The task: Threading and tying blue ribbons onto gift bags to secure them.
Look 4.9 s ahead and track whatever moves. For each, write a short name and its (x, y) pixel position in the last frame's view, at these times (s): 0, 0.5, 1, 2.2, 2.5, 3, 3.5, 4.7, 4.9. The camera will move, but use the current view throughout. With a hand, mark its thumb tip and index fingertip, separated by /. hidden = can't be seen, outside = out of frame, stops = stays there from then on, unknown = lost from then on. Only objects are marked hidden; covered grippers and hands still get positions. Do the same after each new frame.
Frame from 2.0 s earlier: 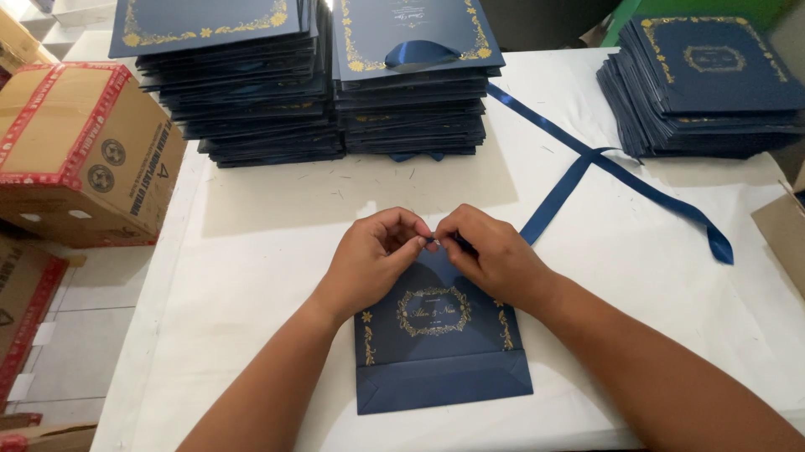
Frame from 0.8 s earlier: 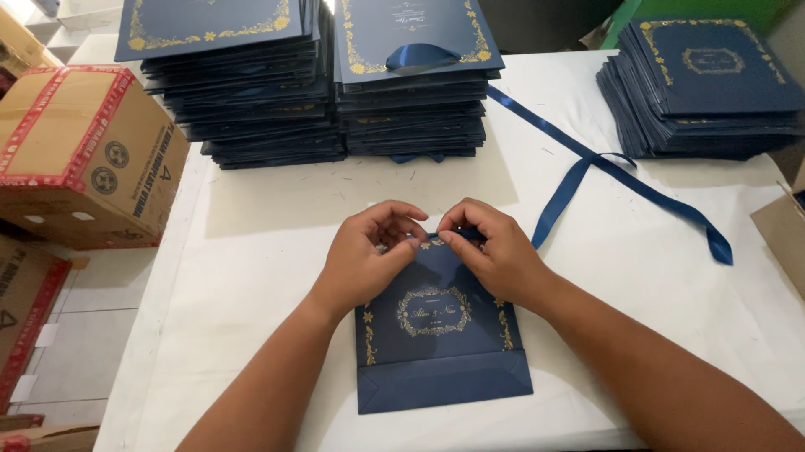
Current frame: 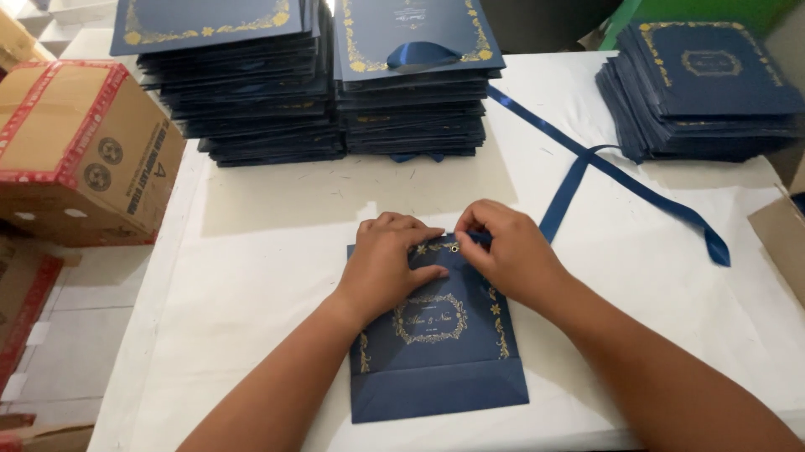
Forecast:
navy gift bag with gold print: (434, 326) (433, 357) (432, 358) (434, 359) (435, 361) (437, 364) (433, 360) (421, 345) (419, 351)
blue satin ribbon: (557, 211) (548, 222) (547, 224) (548, 229) (547, 230) (548, 231) (540, 231) (377, 188) (348, 183)
left hand: (439, 270)/(440, 232) (400, 264)/(429, 268) (410, 271)/(429, 262) (418, 275)/(431, 263) (421, 280)/(431, 266) (427, 284)/(435, 268) (400, 261)/(409, 203) (406, 209)/(386, 215) (369, 187)/(359, 195)
right hand: (457, 233)/(461, 238) (438, 262)/(447, 269) (435, 265)/(443, 272) (434, 274)/(437, 277) (431, 276)/(435, 278) (432, 284)/(433, 272) (430, 299)/(435, 256) (423, 270)/(412, 236) (415, 287)/(398, 243)

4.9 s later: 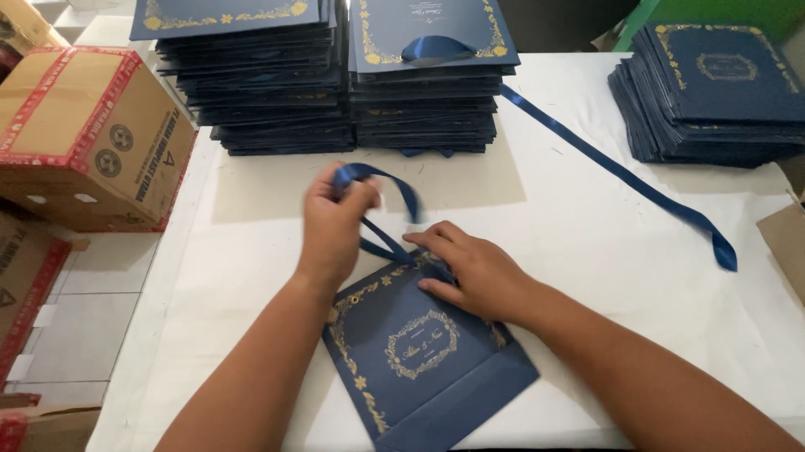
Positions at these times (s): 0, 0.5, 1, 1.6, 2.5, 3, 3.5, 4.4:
navy gift bag with gold print: (424, 345) (447, 338) stops
blue satin ribbon: (358, 176) (364, 238) (446, 282) (467, 261) (449, 282) stops
left hand: (379, 181)/(369, 189) (321, 161)/(364, 129) (443, 217)/(442, 206) (432, 214)/(439, 229) (442, 225)/(439, 193) (442, 229)/(446, 223) (441, 231)/(444, 221) (435, 243)/(444, 239)
right hand: (422, 282)/(406, 238) (446, 248)/(446, 204) (460, 231)/(456, 228) (461, 232)/(460, 214) (453, 232)/(455, 233) (460, 226)/(457, 233) (460, 229)/(454, 234) (458, 238)/(450, 238)

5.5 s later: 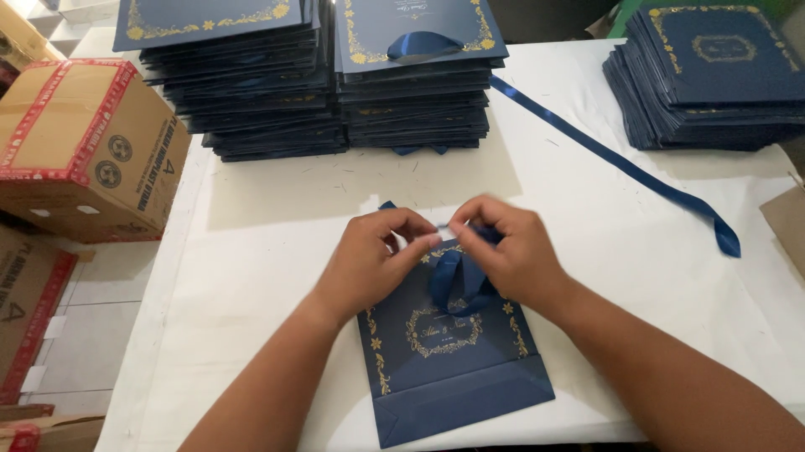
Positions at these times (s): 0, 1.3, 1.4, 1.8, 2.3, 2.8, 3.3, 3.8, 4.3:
navy gift bag with gold print: (448, 336) (485, 310) (485, 312) (486, 315) (484, 305) (492, 316) (493, 314) (471, 359) (455, 356)
blue satin ribbon: (445, 276) (524, 194) (517, 199) (515, 201) (522, 199) (425, 251) (452, 256) (448, 290) (443, 286)
left hand: (439, 239)/(437, 233) (417, 267)/(428, 253) (415, 263)/(428, 254) (415, 259)/(439, 257) (413, 267)/(431, 246) (368, 224)/(379, 204) (413, 255)/(378, 272) (408, 258)/(382, 263) (390, 233)/(382, 234)
right hand: (450, 225)/(447, 222) (438, 258)/(440, 259) (436, 261)/(445, 262) (433, 261)/(443, 266) (426, 262)/(421, 227) (415, 291)/(438, 256) (488, 195)/(476, 200) (450, 263)/(471, 258) (469, 198)/(472, 205)

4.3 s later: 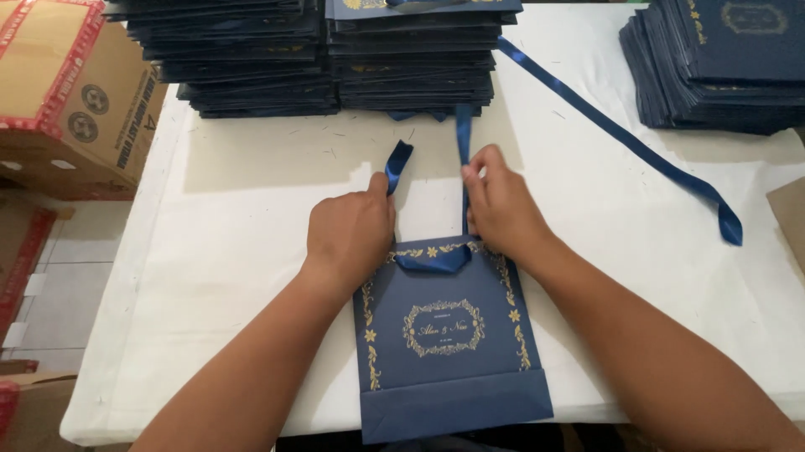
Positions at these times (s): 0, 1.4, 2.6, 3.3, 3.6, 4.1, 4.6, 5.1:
left hand: (380, 202)/(372, 203) (405, 255)/(402, 253) (382, 210)/(375, 211) (401, 165)/(386, 161) (409, 152)/(402, 140) (402, 141)/(407, 129) (390, 132)/(401, 132) (402, 129)/(409, 127)
right hand: (466, 168)/(469, 177) (435, 247)/(441, 251) (453, 199)/(462, 212) (437, 169)/(444, 169) (429, 164)/(436, 133) (416, 148)/(419, 141) (415, 148)/(410, 146) (407, 158)/(404, 158)

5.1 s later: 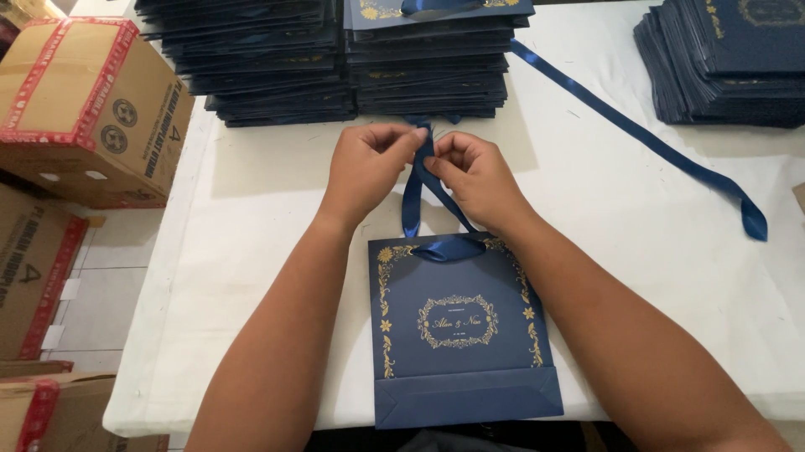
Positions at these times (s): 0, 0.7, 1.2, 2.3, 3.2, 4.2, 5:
navy gift bag with gold print: (460, 328) (460, 328) (460, 328) (460, 328) (451, 254) (436, 261) (436, 261)
blue satin ribbon: (447, 247) (446, 246) (445, 247) (441, 245) (424, 168) (419, 180) (424, 177)
left hand: (421, 134)/(427, 131) (429, 145)/(424, 136) (404, 136)/(417, 123) (419, 123)/(421, 125) (398, 169)/(416, 104) (417, 165)/(397, 81) (425, 166)/(408, 74)
right hand: (426, 161)/(422, 162) (420, 156)/(413, 147) (426, 146)/(428, 146) (423, 160)/(433, 133) (423, 154)/(402, 147) (426, 167)/(430, 171) (429, 165)/(430, 180)

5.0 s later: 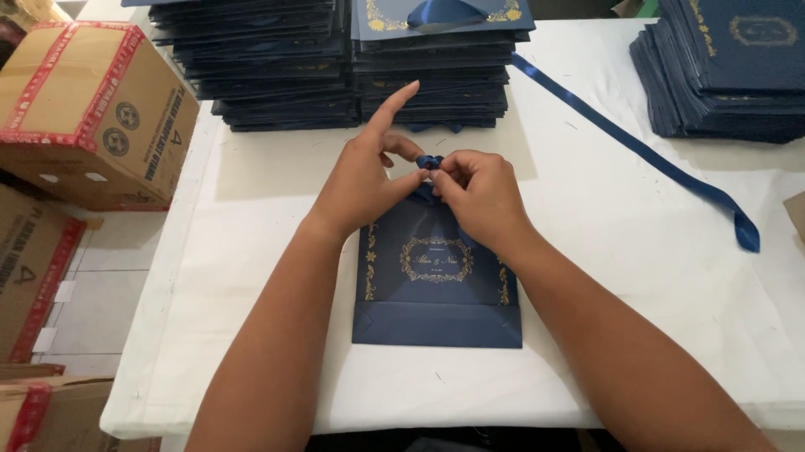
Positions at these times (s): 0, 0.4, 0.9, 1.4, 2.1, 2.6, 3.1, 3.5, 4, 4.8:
blue satin ribbon: (428, 183) (426, 185) (428, 184) (431, 184) (434, 185) (432, 185) (435, 191) (431, 191) (434, 194) (451, 189)
left hand: (429, 172)/(414, 83) (419, 170)/(414, 86) (418, 167)/(420, 92) (423, 174)/(430, 104) (430, 151)/(423, 114) (428, 152)/(435, 146) (425, 143)/(431, 148) (418, 130)/(429, 145) (431, 132)/(430, 134) (453, 163)/(462, 164)
right hand: (432, 172)/(433, 187) (442, 177)/(428, 171) (442, 174)/(431, 169) (438, 168)/(439, 174) (443, 159)/(441, 151) (436, 159)/(436, 151) (434, 161)/(430, 160) (430, 156)/(427, 164) (428, 157)/(427, 169) (451, 136)/(449, 141)

